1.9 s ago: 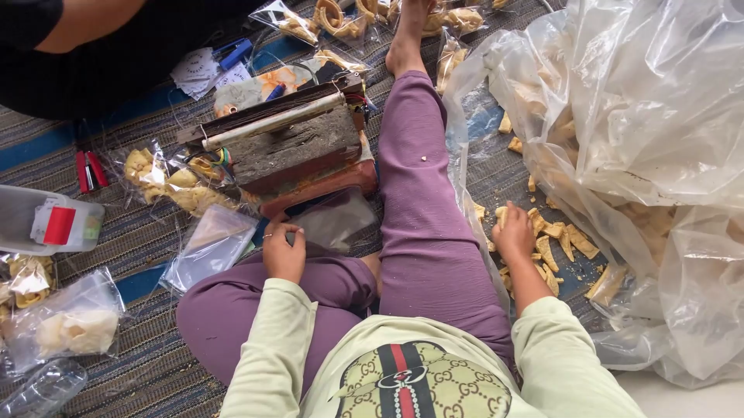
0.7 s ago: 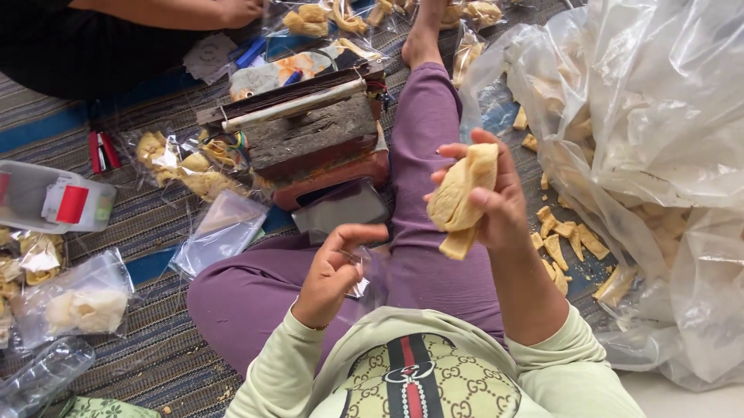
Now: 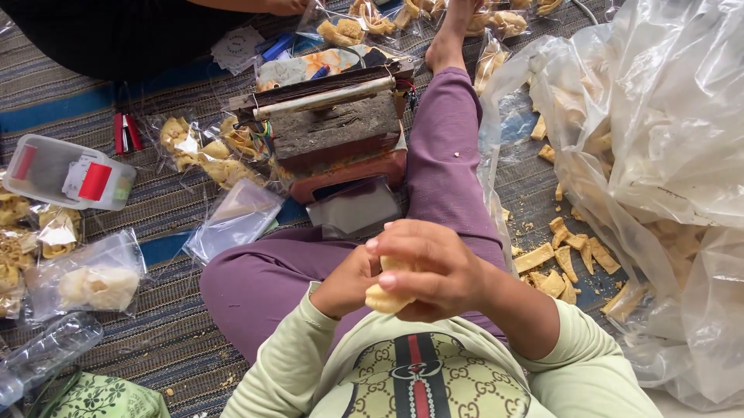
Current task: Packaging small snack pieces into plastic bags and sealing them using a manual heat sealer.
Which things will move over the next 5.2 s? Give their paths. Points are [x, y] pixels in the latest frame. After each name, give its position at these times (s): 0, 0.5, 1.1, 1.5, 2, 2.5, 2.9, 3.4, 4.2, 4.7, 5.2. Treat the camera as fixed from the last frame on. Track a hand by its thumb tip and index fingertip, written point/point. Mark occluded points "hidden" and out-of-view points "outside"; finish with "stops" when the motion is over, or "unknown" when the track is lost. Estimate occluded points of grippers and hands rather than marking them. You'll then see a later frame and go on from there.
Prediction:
small clear plastic bag: [378, 269] [387, 262] [381, 245] [368, 241] [379, 245] [397, 233] [399, 233] [399, 233] [391, 224] [372, 222] [349, 153]
handful of yellow crackers: [391, 288] [407, 282] [406, 259] [393, 241] [385, 241] [407, 227] [399, 225] [395, 247] [390, 225] [372, 226] [351, 161]
left hand: [398, 265]/[403, 270] [393, 254]/[400, 234] [374, 261]/[383, 230] [355, 253]/[367, 223] [370, 257]/[375, 214] [395, 257]/[391, 204] [409, 250]/[397, 203] [406, 237]/[413, 204] [373, 225]/[377, 220] [341, 221]/[344, 205] [311, 115]/[313, 115]
right hand: [384, 302]/[377, 283] [389, 302]/[395, 259] [403, 282]/[406, 246] [399, 270]/[400, 232] [380, 286]/[374, 238] [436, 172]/[434, 133] [429, 179]/[443, 167] [409, 205]/[414, 203] [421, 222]/[421, 216] [401, 212]/[404, 209] [371, 96]/[370, 94]

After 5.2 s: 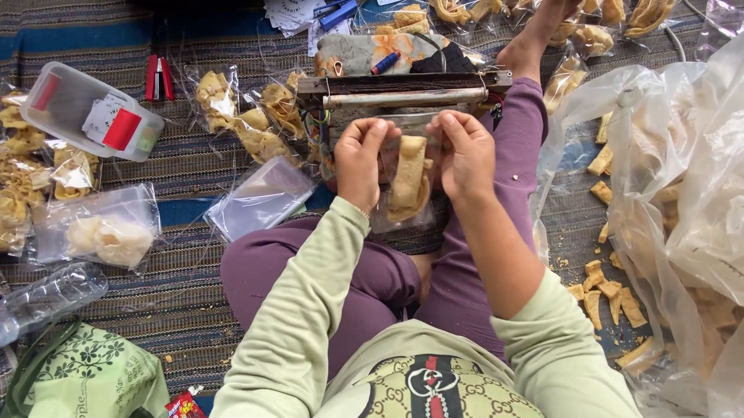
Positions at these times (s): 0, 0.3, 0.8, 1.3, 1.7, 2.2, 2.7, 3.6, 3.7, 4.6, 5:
small clear plastic bag: [408, 172] [405, 169] [409, 181] [418, 253] [403, 283] hidden hidden hidden hidden hidden hidden
handful of yellow crackers: [408, 180] [404, 173] [404, 188] [413, 260] [407, 290] hidden hidden hidden hidden hidden hidden
small clear plastic bag: hidden hidden hidden hidden hidden [388, 204] [388, 204] [388, 204] [388, 204] [388, 204] [399, 191]
large translucent plastic sack: [677, 215] [677, 215] [677, 215] [677, 215] [677, 215] [677, 215] outside outside stops
heap of yellow cracker strips: hidden hidden hidden hidden hidden hidden [688, 248] [618, 252] [610, 266] [582, 202] [621, 239]
left hand: [379, 123]/[381, 123] [373, 114]/[372, 116] [387, 141]/[385, 143] [380, 232]/[376, 232] [413, 286]/[403, 260] [410, 225]/[407, 206] [385, 210]/[378, 195] [387, 226]/[371, 202] [391, 222]/[374, 200] [387, 220]/[370, 193] [371, 204]/[368, 182]
right hand: [448, 117]/[446, 115] [443, 110]/[445, 114] [447, 139]/[447, 125] [479, 217]/[467, 224] [424, 317]/[412, 270] [581, 240]/[598, 234] outside [629, 240]/[640, 247] [607, 253]/[621, 256] [581, 151]/[594, 147] [568, 199]/[577, 188]

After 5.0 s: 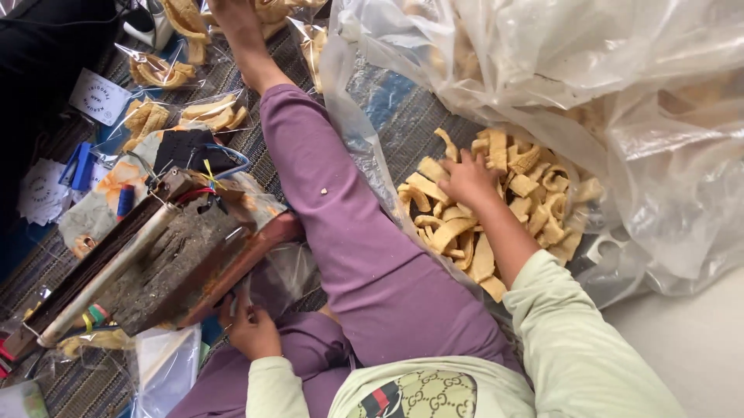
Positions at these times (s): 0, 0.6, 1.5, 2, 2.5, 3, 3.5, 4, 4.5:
small clear plastic bag: [277, 279] [270, 347] [274, 387] outside [389, 370] [296, 398] outside outside outside
handful of yellow crackers: hidden hidden hidden hidden hidden [497, 254] [498, 238] [451, 294] outside
heap of yellow cracker strips: [494, 203] [548, 333] outside stops
left hand: [257, 310]/[240, 293] [227, 390]/[216, 376] [263, 414]/[255, 402] outside/[369, 401] [352, 382]/[333, 349] outside/[231, 405] outside outside outside/[318, 401]
right hand: [437, 178]/[442, 159] [489, 240]/[491, 219] [487, 321]/[499, 335] outside/[521, 391] [518, 396]/[528, 401] [491, 266]/[491, 236] [510, 239]/[501, 221] [487, 288]/[476, 258] outside

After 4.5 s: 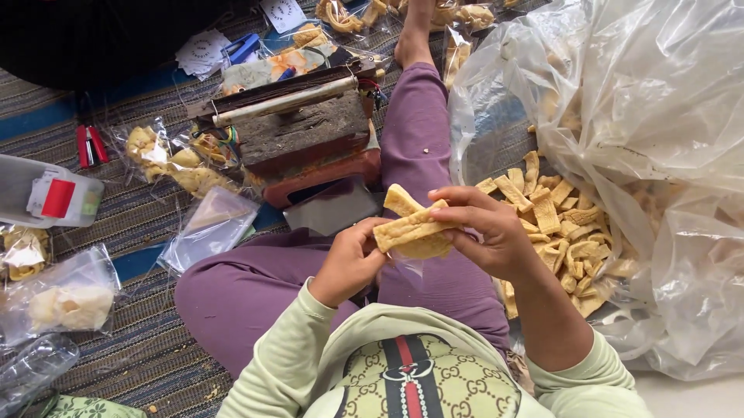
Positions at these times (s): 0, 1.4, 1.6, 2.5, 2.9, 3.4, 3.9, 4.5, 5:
small clear plastic bag: [401, 258] [361, 248] [362, 249] [356, 237] [351, 234] [360, 249] [395, 267] [379, 262] [379, 250]
handful of yellow crackers: [415, 229] [373, 202] [372, 210] [352, 218] [350, 221] [359, 247] [387, 256] [378, 266] [374, 266]
left hand: [382, 256]/[398, 227] [370, 238]/[370, 206] [360, 239]/[360, 203] [347, 237]/[346, 195] [350, 235]/[352, 194] [338, 219]/[319, 169] [396, 296]/[392, 235] [389, 264]/[388, 238] [384, 256]/[377, 211]
right hand: [442, 233]/[432, 217] [380, 238]/[359, 222] [395, 229]/[376, 196] [389, 224]/[371, 219] [361, 211]/[347, 213] [364, 229]/[362, 201] [395, 188]/[398, 165] [391, 236]/[382, 220] [408, 192]/[421, 189]

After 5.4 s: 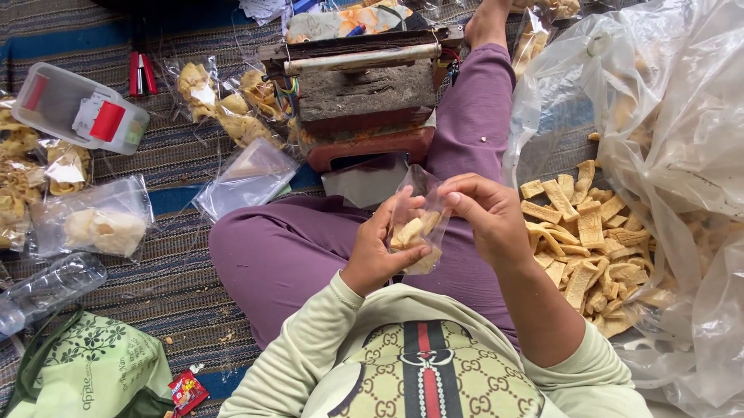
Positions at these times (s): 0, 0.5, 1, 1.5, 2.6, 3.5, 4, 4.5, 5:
small clear plastic bag: [418, 223] [407, 210] [400, 211] [388, 134] [391, 183] outside hidden hidden hidden
handful of yellow crackers: [416, 236] [400, 215] [399, 215] [390, 140] [391, 185] outside hidden hidden hidden
small clear plastic bag: hidden hidden hidden hidden hidden [381, 189] [374, 172] [393, 181] [490, 273]
left hand: [430, 251]/[409, 188] [405, 211]/[407, 205] [362, 189]/[371, 186] [354, 110]/[359, 113] [386, 159]/[386, 159] [341, 174]/[330, 147] [365, 194]/[349, 171] [351, 198]/[340, 174] [452, 247]/[465, 234]
right hand: [449, 194]/[444, 192] [444, 202]/[442, 203] [441, 197]/[437, 196] [421, 94]/[419, 92] [387, 152]/[385, 150] [504, 123]/[491, 63] [546, 217]/[585, 206] [520, 249]/[546, 208] [541, 250]/[554, 233]

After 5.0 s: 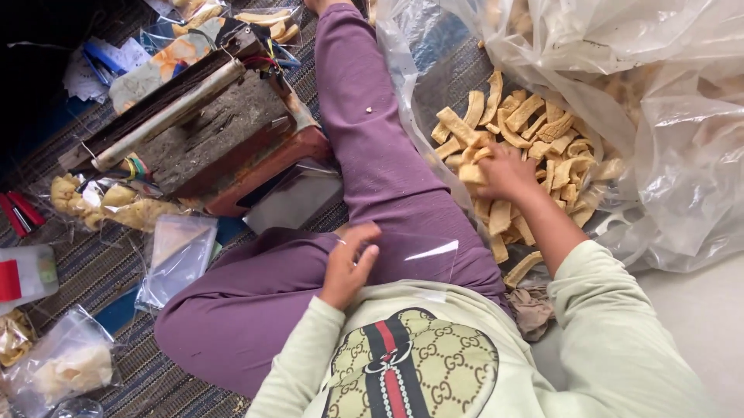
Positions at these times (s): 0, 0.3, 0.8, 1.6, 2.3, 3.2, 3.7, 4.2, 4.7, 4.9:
small clear plastic bag: [413, 261] [406, 264] [266, 282] [271, 313] [280, 303] [356, 274] [329, 245] [334, 255] [336, 275] [342, 286]
handful of yellow crackers: [474, 168] [472, 160] [479, 128] [306, 263] [290, 279] [355, 292] [335, 259] [336, 270] [334, 288] [335, 296]
long curved yellow cracker: hidden hidden hidden hidden hidden hidden [488, 94] [376, 161] [349, 218] [369, 242]
left hand: [374, 250]/[380, 231] [362, 257]/[346, 229] [257, 284]/[234, 253] [269, 283]/[268, 278] [280, 286]/[276, 267] [360, 312]/[359, 284] [340, 286]/[326, 239] [341, 299]/[332, 252] [338, 305]/[332, 255] [341, 304]/[339, 259]
right hand: [475, 192]/[480, 169] [482, 182]/[481, 166] [479, 127]/[479, 125] [288, 284]/[290, 258] [290, 315]/[259, 254] [390, 195]/[378, 183] [491, 99]/[492, 90] [399, 161]/[403, 141] [391, 200]/[368, 194] [399, 195]/[384, 201]

